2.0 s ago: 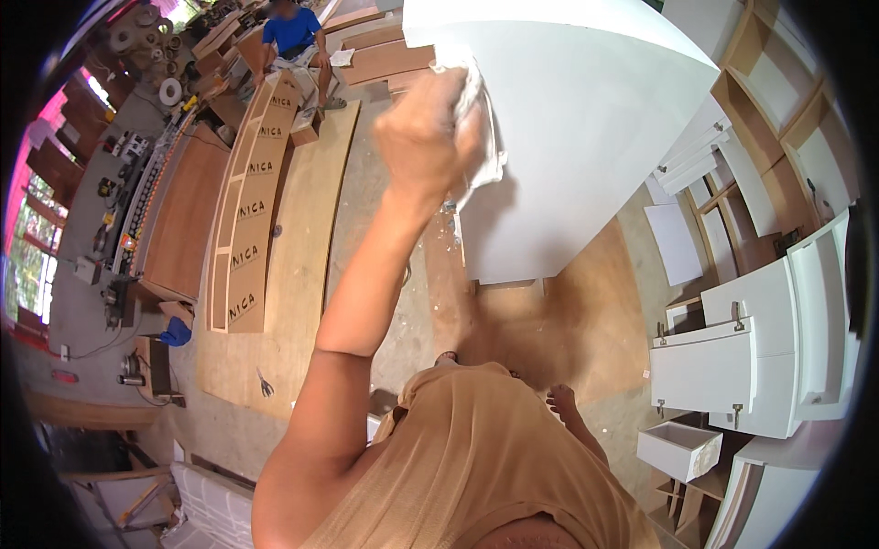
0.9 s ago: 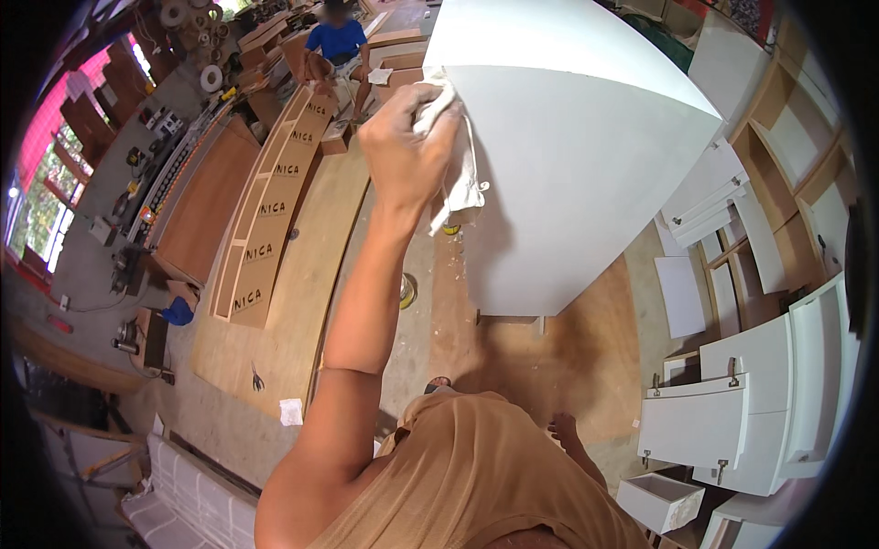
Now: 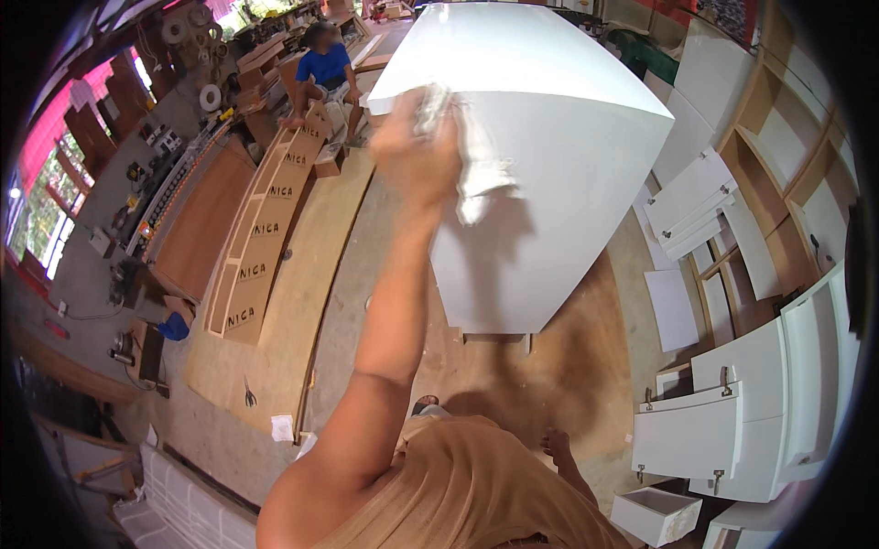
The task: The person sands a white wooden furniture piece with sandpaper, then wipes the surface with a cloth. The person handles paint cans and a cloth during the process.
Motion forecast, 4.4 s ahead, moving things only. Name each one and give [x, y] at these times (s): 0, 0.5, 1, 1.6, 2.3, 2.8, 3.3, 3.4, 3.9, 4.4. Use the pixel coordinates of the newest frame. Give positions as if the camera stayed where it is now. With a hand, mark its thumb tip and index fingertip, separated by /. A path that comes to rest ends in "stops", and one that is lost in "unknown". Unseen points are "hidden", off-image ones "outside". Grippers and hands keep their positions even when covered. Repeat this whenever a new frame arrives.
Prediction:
white wiping cloth: [474, 158] [478, 152] [542, 146] [383, 147] [622, 159] [580, 156] [641, 153] [635, 164] [637, 160] [619, 161]
left hand: [459, 105]/[442, 93] [451, 102]/[437, 92] [530, 115]/[523, 95] [363, 107]/[351, 101] [604, 122]/[602, 107] [571, 112]/[562, 99] [614, 116]/[605, 104] [613, 118]/[604, 106] [606, 113]/[594, 106] [610, 121]/[598, 110]
right hand: [547, 431]/[546, 433] [555, 429]/[551, 433] [552, 416]/[549, 420] [539, 416]/[538, 419] [608, 423]/[604, 426] [608, 391]/[605, 394] [605, 384]/[604, 388] [605, 383]/[603, 386] [606, 392]/[604, 395] [604, 396]/[602, 398]

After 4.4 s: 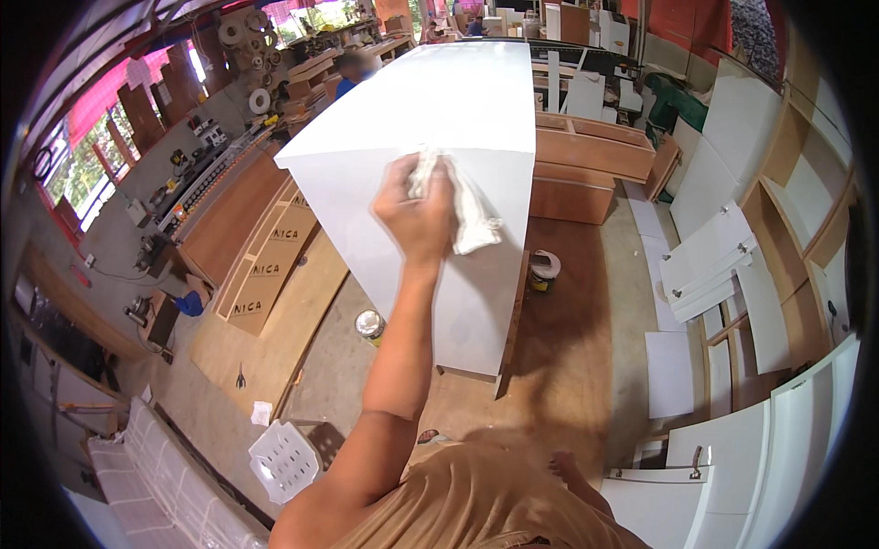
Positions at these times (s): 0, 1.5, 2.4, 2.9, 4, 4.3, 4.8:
white wiping cloth: [466, 206] [384, 193] [319, 193] [573, 220] [362, 193] [558, 198] [421, 199]
left hand: [453, 165]/[441, 155] [371, 164]/[363, 156] [297, 153]/[295, 144] [574, 179]/[570, 156] [345, 153]/[339, 141] [557, 179]/[553, 156] [412, 155]/[407, 138]
right hand: [551, 453]/[550, 455] [547, 445]/[545, 449] [530, 444]/[530, 445] [537, 452]/[536, 456] [537, 455]/[536, 455] [540, 463]/[538, 467] [546, 456]/[541, 461]

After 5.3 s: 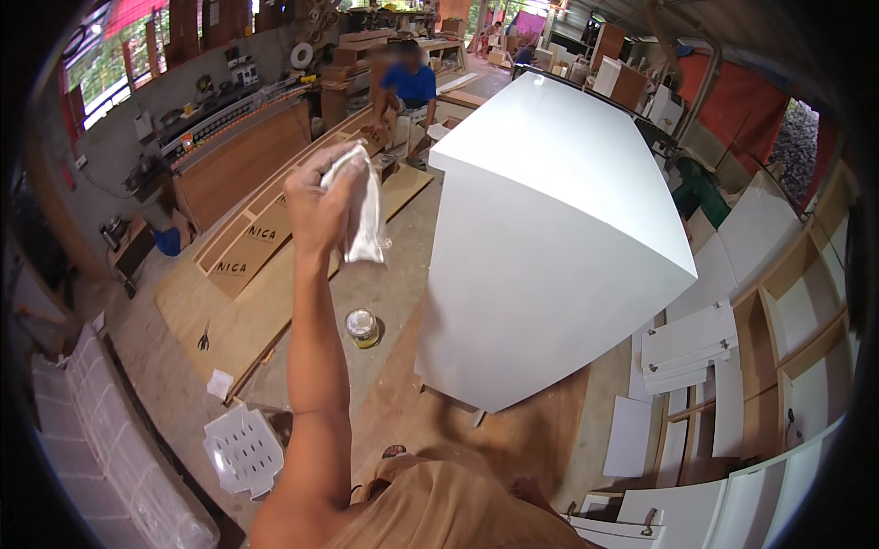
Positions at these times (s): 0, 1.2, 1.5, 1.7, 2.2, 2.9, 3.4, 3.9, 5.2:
white wiping cloth: [363, 206] [588, 337] [654, 380] [602, 298] [533, 254] [682, 297] [456, 220] [496, 236] [335, 397]
left hand: [356, 160]/[355, 144] [645, 249]/[632, 246] [709, 316]/[702, 307] [616, 242]/[618, 220] [532, 197]/[530, 177] [693, 291]/[700, 274] [452, 166]/[446, 148] [472, 185]/[460, 175] [326, 380]/[327, 379]
right hand: [510, 481]/[509, 484] [506, 494]/[502, 497] [507, 500]/[504, 503] [513, 500]/[509, 503] [517, 493]/[513, 495] [518, 506]/[515, 512] [522, 483]/[518, 487] [514, 488]/[507, 490] [444, 446]/[442, 451]

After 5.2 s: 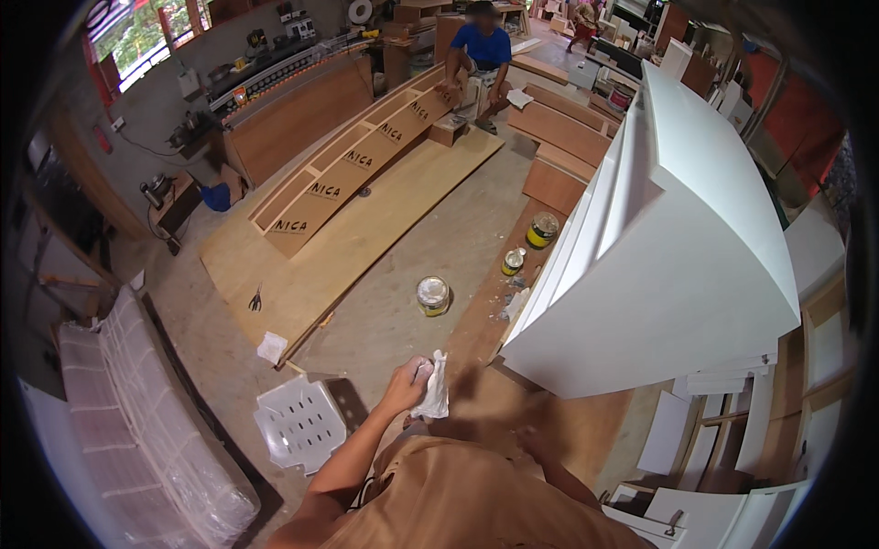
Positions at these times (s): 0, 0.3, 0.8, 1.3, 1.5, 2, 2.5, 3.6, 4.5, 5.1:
white wiping cloth: [434, 387] [420, 364] [442, 298] [439, 274] [431, 277] [413, 275] [410, 300] [429, 337] [467, 366] [496, 363]
left hand: [425, 369]/[424, 366] [415, 319]/[413, 311] [379, 241]/[383, 241] [338, 284]/[333, 281] [385, 239]/[383, 239] [423, 253]/[431, 260] [428, 283]/[433, 291] [420, 320]/[442, 317] [379, 309]/[388, 304] [367, 315]/[379, 312]
right hand: [516, 430]/[512, 434] [438, 348]/[431, 336] [462, 289]/[448, 282] [471, 272]/[458, 263] [465, 286]/[459, 270] [433, 278]/[434, 270] [428, 310]/[435, 297] [447, 356]/[450, 341] [465, 359]/[468, 364] [484, 349]/[492, 354]

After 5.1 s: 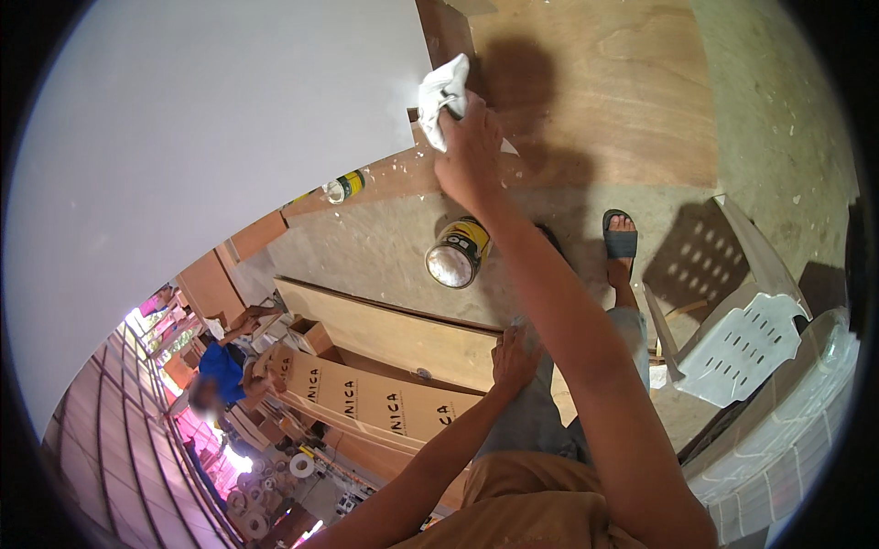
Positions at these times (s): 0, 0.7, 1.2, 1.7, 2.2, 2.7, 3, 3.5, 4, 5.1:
white wiping cloth: [442, 99] [419, 98] [421, 98] [400, 90] [405, 96] [405, 103] [412, 95] [425, 78] [408, 73] [420, 63]
right hand: [439, 147]/[431, 122] [431, 137]/[424, 122] [433, 139]/[426, 128] [418, 142]/[404, 125] [432, 144]/[408, 117] [423, 131]/[410, 99] [424, 138]/[411, 109] [411, 72]/[420, 88] [388, 106]/[407, 84] [399, 80]/[410, 66]

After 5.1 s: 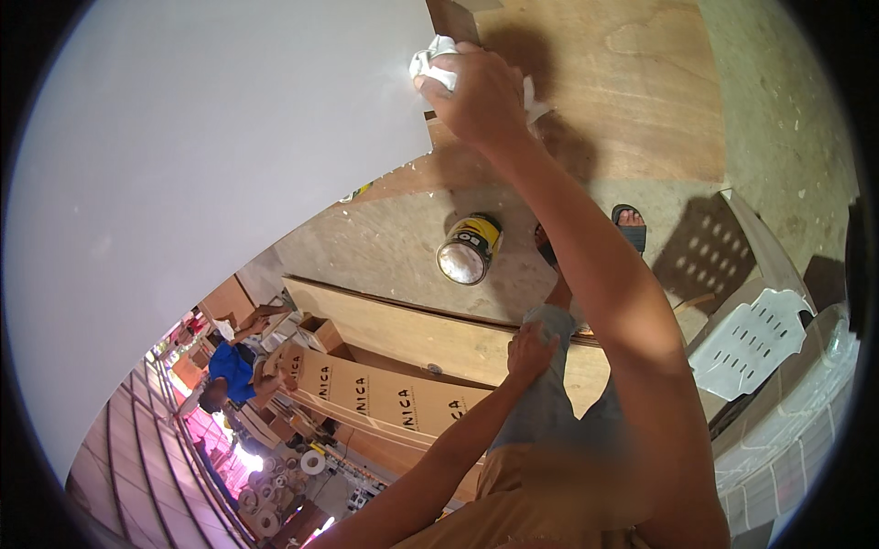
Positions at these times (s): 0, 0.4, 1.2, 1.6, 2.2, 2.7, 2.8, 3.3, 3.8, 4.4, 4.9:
white wiping cloth: [435, 65] [448, 87] [458, 80] [462, 84] outside [446, 34] outside [488, 92] [446, 94] [457, 123] [448, 117]
left hand: [556, 338]/[537, 321] [554, 338]/[536, 323] [553, 339]/[536, 324] [550, 322]/[532, 304] [606, 204]/[598, 184] [579, 136]/[570, 115] [585, 133]/[574, 108] [572, 123]/[561, 102] [573, 119]/[563, 99] [576, 119]/[566, 101] [573, 125]/[564, 109]
right hand: [415, 83]/[425, 68] [446, 133]/[431, 113] [471, 117]/[456, 94] [464, 120]/[451, 99] outside [432, 31]/[424, 22] [436, 1]/outside [479, 109]/[475, 92] [441, 106]/[437, 96] [452, 102]/[453, 98] [439, 106]/[438, 92]

